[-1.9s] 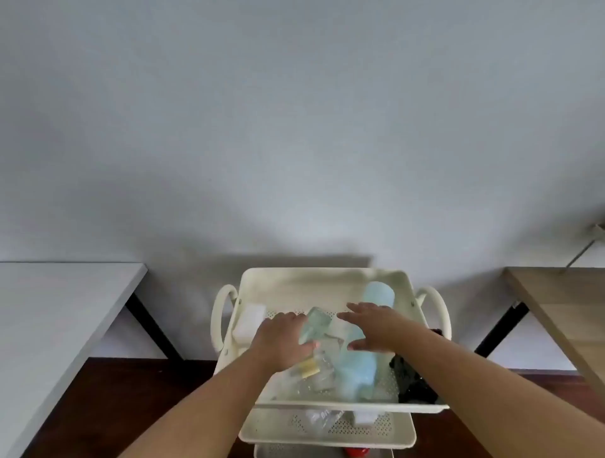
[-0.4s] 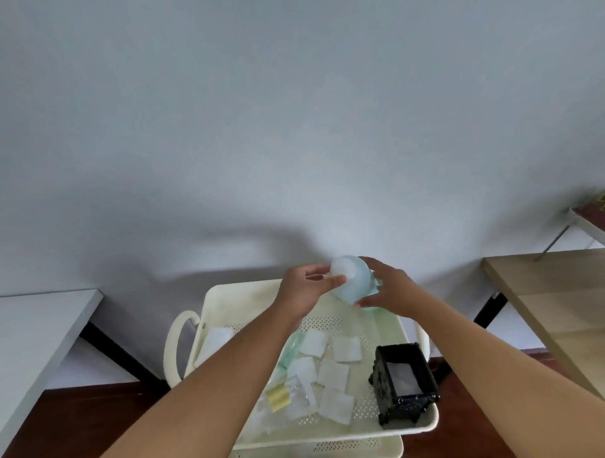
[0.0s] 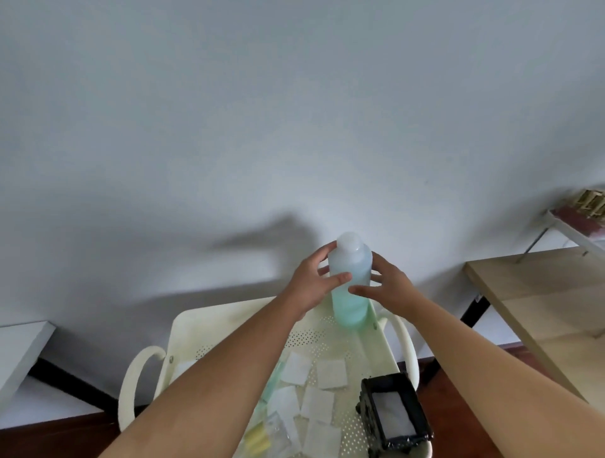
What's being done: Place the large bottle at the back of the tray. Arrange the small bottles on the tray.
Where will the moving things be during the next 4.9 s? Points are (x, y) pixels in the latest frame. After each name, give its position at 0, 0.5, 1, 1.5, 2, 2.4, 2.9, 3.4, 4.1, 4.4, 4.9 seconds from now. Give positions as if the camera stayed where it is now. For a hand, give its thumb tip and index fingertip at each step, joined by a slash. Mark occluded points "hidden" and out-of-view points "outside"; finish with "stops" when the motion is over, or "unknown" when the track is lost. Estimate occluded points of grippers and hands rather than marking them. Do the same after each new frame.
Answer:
small green bottle: (272, 382) (272, 382) (272, 382) (272, 382) (272, 382) (272, 382) (265, 384) (261, 345) (288, 308) stops
small clear bottle: (265, 438) (265, 438) (265, 438) (265, 438) (259, 453) (269, 411) (294, 374) (307, 330) (314, 306) (312, 307) (312, 312)
left hand: (353, 274)/(341, 240) (359, 284)/(345, 243) (310, 304)/(299, 273) (240, 418)/(237, 389) (230, 408)/(238, 393) (239, 408)/(238, 393) (269, 405)/(249, 394) (269, 352)/(261, 324) (291, 315)/(288, 296) (295, 315)/(289, 292) (299, 314)/(292, 289)
right hand: (348, 290)/(356, 251) (356, 294)/(364, 252) (356, 310)/(359, 285) (261, 449)/(251, 424) outside/(258, 428) (285, 444)/(269, 392) (285, 410)/(281, 363) (297, 354)/(303, 314) (305, 320)/(320, 291) (315, 317)/(317, 284) (332, 323)/(319, 303)

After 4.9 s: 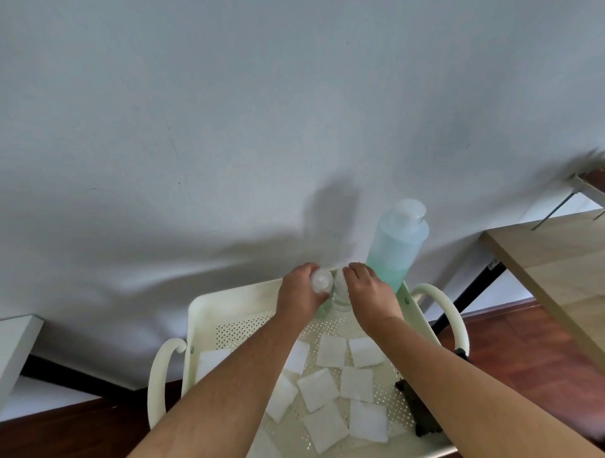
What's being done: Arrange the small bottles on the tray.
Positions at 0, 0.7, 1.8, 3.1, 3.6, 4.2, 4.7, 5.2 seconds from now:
small bottle with yellow band: (263, 380) (263, 380) (256, 363) (277, 326) (287, 296) (294, 293) stops
white block: (213, 364) hidden (220, 371) (230, 343) (255, 310) (269, 301) (267, 302) (264, 306)
left hand: (330, 294)/(319, 268) (319, 306)/(310, 260) (206, 402)/(207, 351) (241, 362)/(204, 330) (259, 323)/(247, 281) (272, 316)/(265, 278) (273, 323)/(264, 275) (257, 351)/(251, 336)
right hand: (367, 302)/(351, 281) (348, 290)/(343, 281) (263, 420)/(233, 416) (274, 344)/(270, 308) (283, 305)/(277, 271) (291, 294)/(285, 267) (293, 300)/(287, 264) (292, 342)/(291, 335)

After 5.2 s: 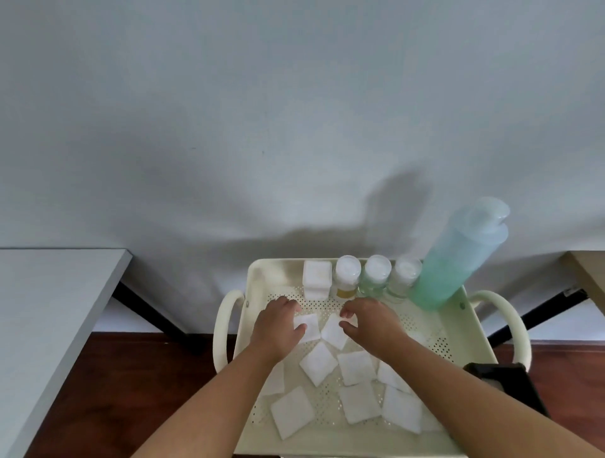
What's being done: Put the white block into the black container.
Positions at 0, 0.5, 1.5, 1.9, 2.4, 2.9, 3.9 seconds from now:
white cotton pad: (307, 327) (309, 327) (455, 315) (460, 330) (459, 339) (505, 368) (503, 401)
white cotton pad: (335, 331) (332, 329) (545, 338) (532, 406) (512, 413) (530, 422) hidden
left hand: (305, 319)/(300, 305) (301, 323)/(296, 316) (449, 305)/(449, 301) (454, 316)/(456, 310) (455, 326)/(457, 321) (501, 350)/(498, 344) (514, 401)/(507, 367)
right hand: (340, 319)/(339, 311) (339, 332)/(336, 312) (541, 321)/(549, 335) (514, 372)/(507, 373) (494, 387)/(484, 381) (532, 359)/(525, 351) (506, 385)/(507, 373)

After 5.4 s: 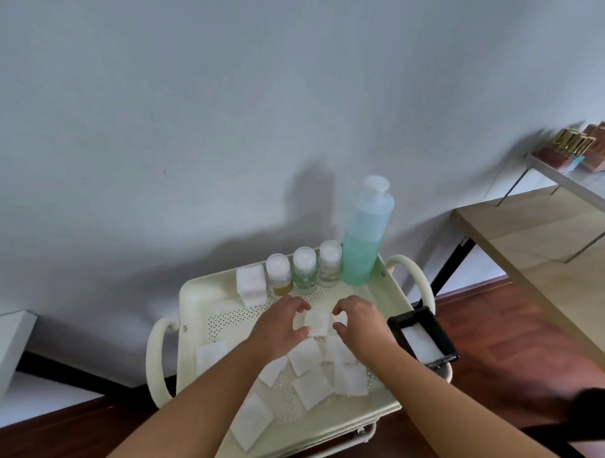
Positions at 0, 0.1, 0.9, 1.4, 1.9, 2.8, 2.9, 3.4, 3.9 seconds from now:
white cotton pad: (317, 323) (317, 323) (316, 317) (323, 291) (367, 299) (389, 307) (406, 314) (421, 336) (417, 338)
white cotton pad: (339, 320) (339, 320) (336, 314) (365, 294) (420, 330) (431, 344) (431, 344) hidden hidden
left hand: (312, 327)/(311, 306) (312, 323)/(313, 304) (307, 315)/(308, 312) (323, 295)/(319, 293) (368, 304)/(368, 295) (389, 311)/(390, 304) (407, 319)/(406, 308) (431, 369)/(400, 307) (432, 369)/(402, 310)
right hand: (334, 319)/(331, 308) (336, 313)/(333, 298) (335, 306)/(335, 302) (363, 274)/(363, 276) (421, 310)/(423, 315) (427, 307)/(425, 301) (424, 304)/(420, 299) (423, 320)/(432, 331) (416, 331)/(419, 322)

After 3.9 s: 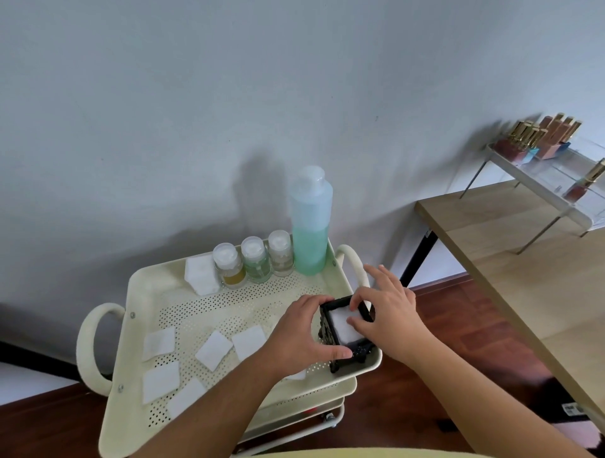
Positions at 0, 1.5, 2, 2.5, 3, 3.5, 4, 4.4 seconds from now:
white cotton pad: (250, 342) (250, 342) (250, 342) (250, 336) (246, 305) (285, 283) (303, 294) (309, 291)
white cotton pad: (286, 336) (286, 336) (277, 329) (266, 321) (291, 291) (353, 299) (350, 325) (348, 327)
left hand: (352, 353)/(335, 298) (247, 324)/(245, 302) (251, 336)/(246, 331) (250, 333)/(241, 325) (246, 308)/(242, 300) (282, 279)/(286, 274) (298, 288)/(299, 283) (299, 282)/(305, 274)
right hand: (344, 318)/(348, 309) (261, 335)/(259, 323) (288, 328)/(276, 314) (270, 311)/(271, 305) (288, 284)/(309, 288) (356, 284)/(356, 290) (347, 303)/(347, 309) (348, 309)/(350, 298)

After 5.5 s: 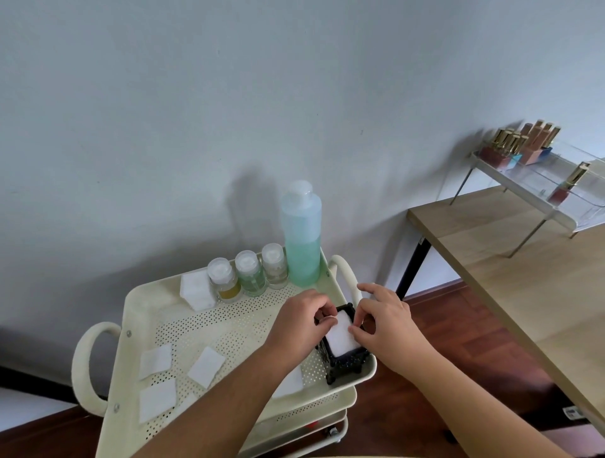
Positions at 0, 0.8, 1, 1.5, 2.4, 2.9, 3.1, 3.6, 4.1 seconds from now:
left hand: (337, 319)/(336, 314) (337, 333)/(333, 326) (332, 329)/(327, 320) (326, 326)/(323, 318) (340, 336)/(332, 321) (341, 335)/(333, 319) (310, 318)/(304, 312) (253, 378)/(248, 360) (255, 376)/(249, 370)
right hand: (347, 328)/(355, 328) (343, 332)/(345, 322) (341, 325)/(341, 318) (340, 320)/(341, 322) (347, 313)/(347, 311) (346, 338)/(341, 319) (344, 310)/(340, 301) (272, 374)/(266, 360) (286, 367)/(279, 359)

